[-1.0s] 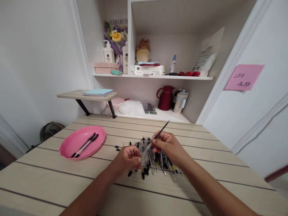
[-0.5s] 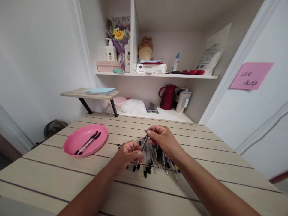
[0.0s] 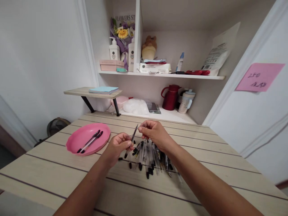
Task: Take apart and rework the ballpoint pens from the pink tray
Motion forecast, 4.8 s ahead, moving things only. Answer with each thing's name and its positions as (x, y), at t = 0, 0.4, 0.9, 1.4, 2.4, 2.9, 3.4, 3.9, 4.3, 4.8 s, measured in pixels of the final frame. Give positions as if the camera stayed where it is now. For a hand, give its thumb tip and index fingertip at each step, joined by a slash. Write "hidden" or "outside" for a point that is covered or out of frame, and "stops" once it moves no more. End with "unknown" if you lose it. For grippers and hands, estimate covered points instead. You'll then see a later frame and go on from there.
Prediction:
clear pen barrel with black end: (130, 145) (127, 137) (121, 133) (119, 133) (125, 137) (127, 140) stops
black ink refill: (133, 136) (128, 130) (122, 127) (120, 126) (124, 131) (129, 134) stops
left hand: (132, 142)/(130, 140) (128, 136)/(130, 132) (122, 131)/(125, 128) (121, 132)/(122, 128) (127, 136)/(125, 134) (129, 138)/(130, 137) (127, 136)/(131, 132) (127, 135)/(130, 130) (127, 136)/(130, 132) (127, 136)/(131, 133)
right hand: (138, 129)/(140, 130) (140, 138)/(138, 140) (138, 144)/(136, 145) (140, 135)/(139, 136) (146, 139)/(146, 138) (141, 128)/(143, 128) (146, 132)/(143, 132) (143, 136)/(141, 136) (143, 147)/(145, 143) (144, 143)/(145, 141)

